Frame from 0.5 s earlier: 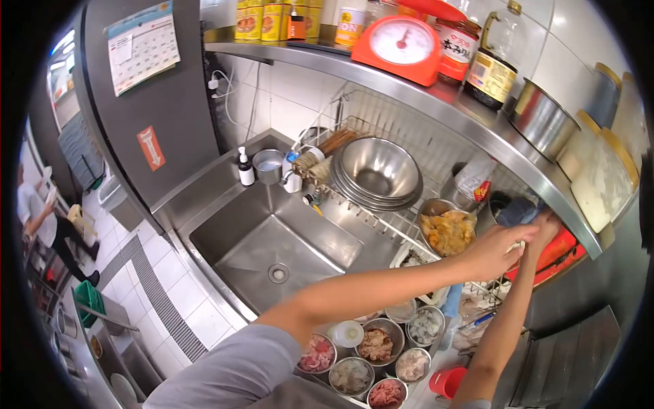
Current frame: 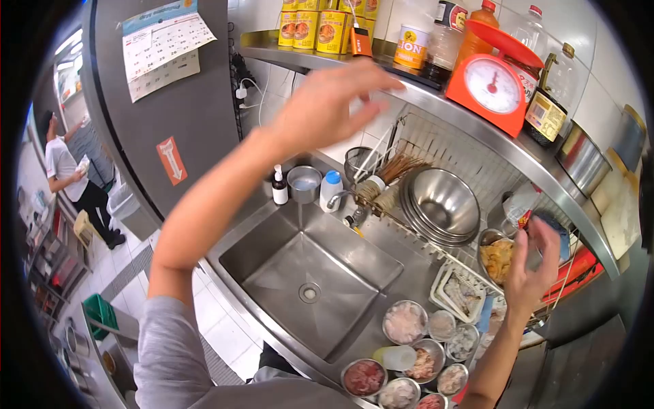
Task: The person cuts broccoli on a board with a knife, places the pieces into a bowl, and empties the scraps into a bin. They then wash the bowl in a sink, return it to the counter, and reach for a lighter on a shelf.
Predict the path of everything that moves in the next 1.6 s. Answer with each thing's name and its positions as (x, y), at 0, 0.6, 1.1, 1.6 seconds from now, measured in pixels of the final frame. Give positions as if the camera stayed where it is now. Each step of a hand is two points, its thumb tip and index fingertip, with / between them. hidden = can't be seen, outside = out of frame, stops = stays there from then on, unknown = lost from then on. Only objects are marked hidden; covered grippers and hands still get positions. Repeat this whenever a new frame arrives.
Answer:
orange and black lighter: (361, 42) (372, 46) (390, 19) (391, 21)
left hand: (381, 103)/(400, 87) (357, 16)/(366, 17) (380, 13)/(384, 14) (382, 10)/(386, 12)
right hand: (522, 231)/(536, 218) (357, 45)/(381, 31) (388, 24)/(389, 3) (383, 23)/(389, 6)

